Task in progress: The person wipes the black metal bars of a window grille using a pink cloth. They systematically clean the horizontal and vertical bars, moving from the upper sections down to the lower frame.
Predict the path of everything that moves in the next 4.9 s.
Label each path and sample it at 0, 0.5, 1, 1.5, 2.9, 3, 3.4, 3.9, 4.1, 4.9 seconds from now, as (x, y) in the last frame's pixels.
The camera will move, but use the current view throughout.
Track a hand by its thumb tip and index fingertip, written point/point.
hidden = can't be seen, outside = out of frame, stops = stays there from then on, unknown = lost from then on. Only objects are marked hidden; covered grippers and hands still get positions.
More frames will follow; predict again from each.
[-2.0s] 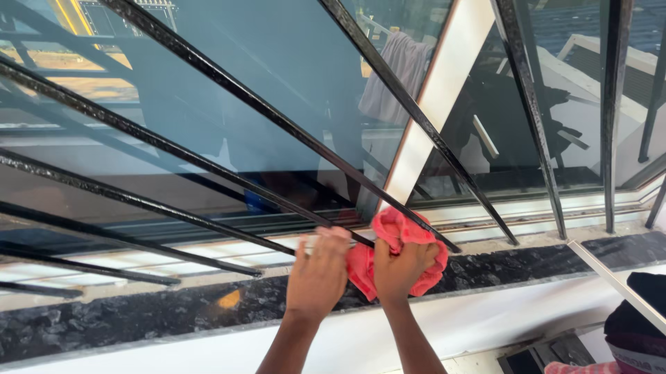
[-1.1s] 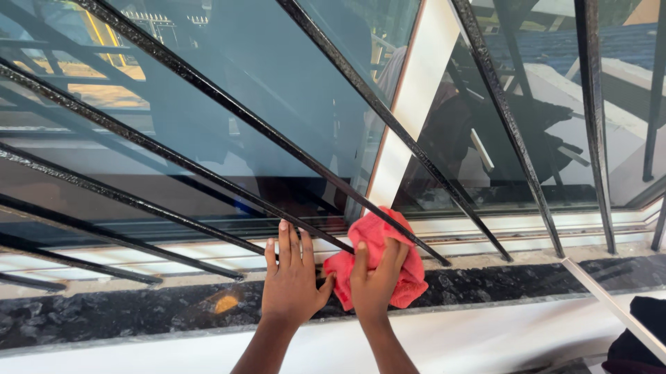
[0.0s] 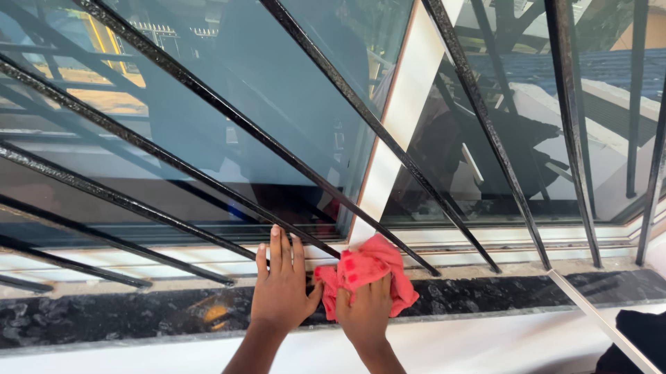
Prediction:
pink cloth: (368, 273) (383, 281) (365, 301) (365, 309) (368, 321) (350, 320) (345, 315) (332, 307) (323, 307) (314, 316)
left hand: (322, 281)/(294, 233) (296, 332)/(294, 286) (280, 305)/(276, 283) (275, 310)/(271, 288) (276, 310)/(275, 279) (274, 306)/(274, 281) (267, 297)/(267, 278) (239, 303)/(231, 279) (234, 301)/(229, 276) (235, 303)/(229, 282)
right hand: (349, 283)/(358, 260) (411, 275)/(416, 265) (288, 305)/(296, 294) (283, 309)/(283, 292) (300, 300)/(300, 280) (282, 302)/(283, 285) (287, 301)/(271, 276) (269, 308)/(246, 291) (251, 302)/(236, 286) (255, 309)/(252, 294)

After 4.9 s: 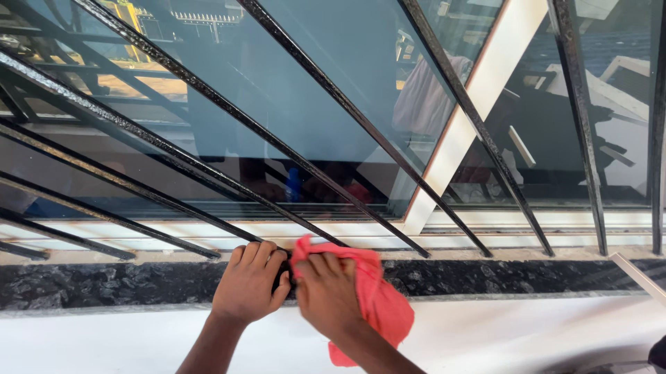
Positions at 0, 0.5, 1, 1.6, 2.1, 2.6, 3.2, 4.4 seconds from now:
pink cloth: (362, 291) (363, 292) (361, 291) (340, 294) (336, 292) (325, 282) (324, 280) (320, 276)
left hand: (286, 275)/(280, 254) (288, 273)/(280, 254) (298, 278)/(282, 254) (261, 251)/(256, 260) (240, 273)/(233, 256) (228, 269)/(222, 258) (229, 267)/(223, 264) (219, 275)/(214, 255)
right hand: (305, 282)/(302, 267) (296, 283)/(295, 256) (297, 288)/(298, 269) (274, 289)/(265, 275) (270, 287)/(254, 267) (250, 282)/(235, 272) (248, 291)/(237, 275) (246, 285)/(236, 267)

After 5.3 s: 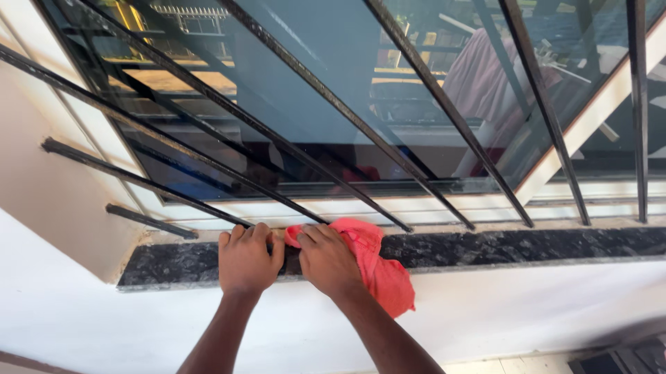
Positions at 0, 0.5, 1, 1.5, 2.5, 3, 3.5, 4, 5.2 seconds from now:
pink cloth: (366, 262) (354, 261) (343, 271) (294, 293) (266, 280) (243, 285) (250, 292) (261, 285) (231, 290)
left hand: (276, 236)/(268, 243) (277, 232)/(267, 247) (276, 235)/(265, 240) (278, 246)/(272, 236) (205, 246)/(194, 250) (186, 234)/(173, 215) (187, 242)/(178, 222) (185, 241)/(168, 216) (185, 237)/(181, 230)
right hand: (305, 249)/(300, 236) (298, 250)/(291, 236) (328, 258)/(336, 233) (278, 248)/(280, 233) (232, 252)/(226, 249) (193, 258)/(186, 254) (201, 266)/(192, 262) (214, 262)/(197, 259) (182, 263)/(178, 254)

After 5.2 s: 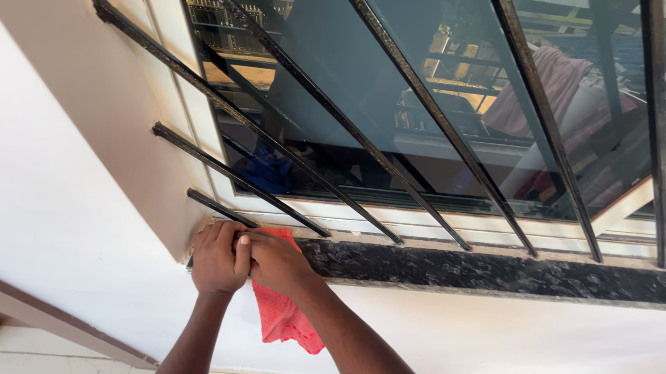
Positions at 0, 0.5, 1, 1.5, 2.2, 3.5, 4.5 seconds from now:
pink cloth: (281, 291) (282, 287) (313, 292) (412, 306) (418, 313) (475, 326) (518, 329)
left hand: (246, 235)/(242, 228) (248, 234)/(244, 227) (253, 233)/(246, 228) (278, 241)/(270, 238) (366, 270)/(360, 259) (460, 291)/(461, 278) (502, 287)/(492, 272)
right hand: (241, 259)/(238, 250) (241, 257)/(236, 247) (279, 266)/(270, 249) (391, 276)/(384, 256) (408, 278)/(405, 266) (488, 294)/(493, 286) (521, 295)/(528, 287)

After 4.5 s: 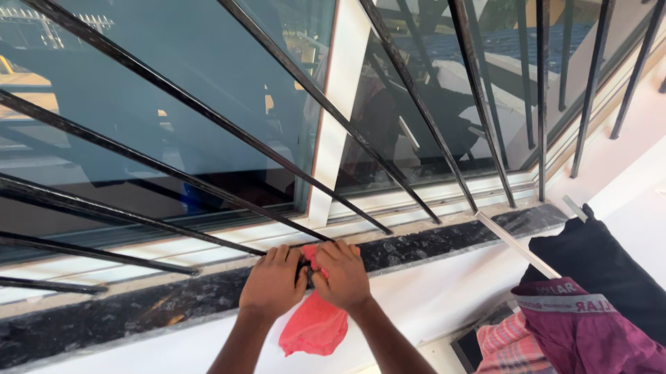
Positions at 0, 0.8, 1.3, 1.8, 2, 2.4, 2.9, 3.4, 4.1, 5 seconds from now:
pink cloth: (321, 301) (339, 301) (330, 306) (331, 304) (330, 307) (327, 308) (328, 308) (323, 311) (294, 311) (291, 310)
left hand: (306, 269)/(297, 258) (310, 270)/(297, 256) (308, 271)/(296, 258) (309, 271)/(298, 257) (308, 271)/(296, 258) (308, 271)/(298, 258) (307, 271)/(297, 262) (306, 276)/(300, 263) (293, 283)/(289, 267) (290, 286)/(290, 274)
right hand: (318, 270)/(321, 261) (331, 270)/(330, 252) (326, 268)/(322, 250) (330, 266)/(332, 253) (324, 270)/(326, 259) (323, 268)/(318, 256) (320, 265)/(318, 255) (322, 263)/(321, 254) (305, 259)/(309, 251) (304, 260)/(308, 253)

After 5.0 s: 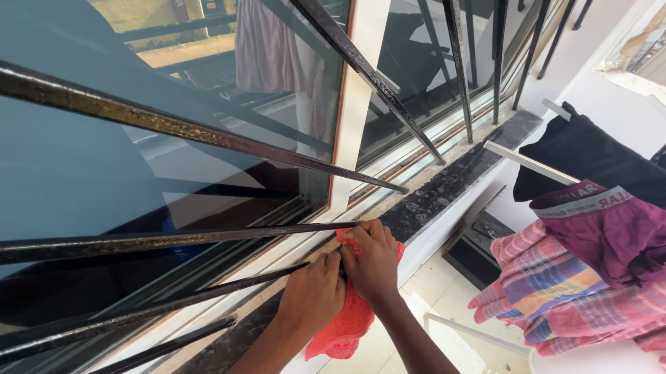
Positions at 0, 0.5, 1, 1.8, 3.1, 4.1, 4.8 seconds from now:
pink cloth: (352, 299) (354, 302) (352, 308) (346, 310) (343, 310) (329, 328) (329, 323)
left hand: (338, 275)/(333, 262) (335, 272)/(332, 249) (328, 272)/(327, 245) (331, 272)/(329, 254) (335, 271)/(330, 251) (326, 317)/(302, 281) (324, 317)/(302, 272)
right hand: (345, 245)/(346, 237) (341, 252)/(342, 246) (337, 254)/(337, 244) (338, 249)/(343, 243) (337, 246)/(344, 239) (326, 266)/(328, 253) (327, 260)/(332, 249)

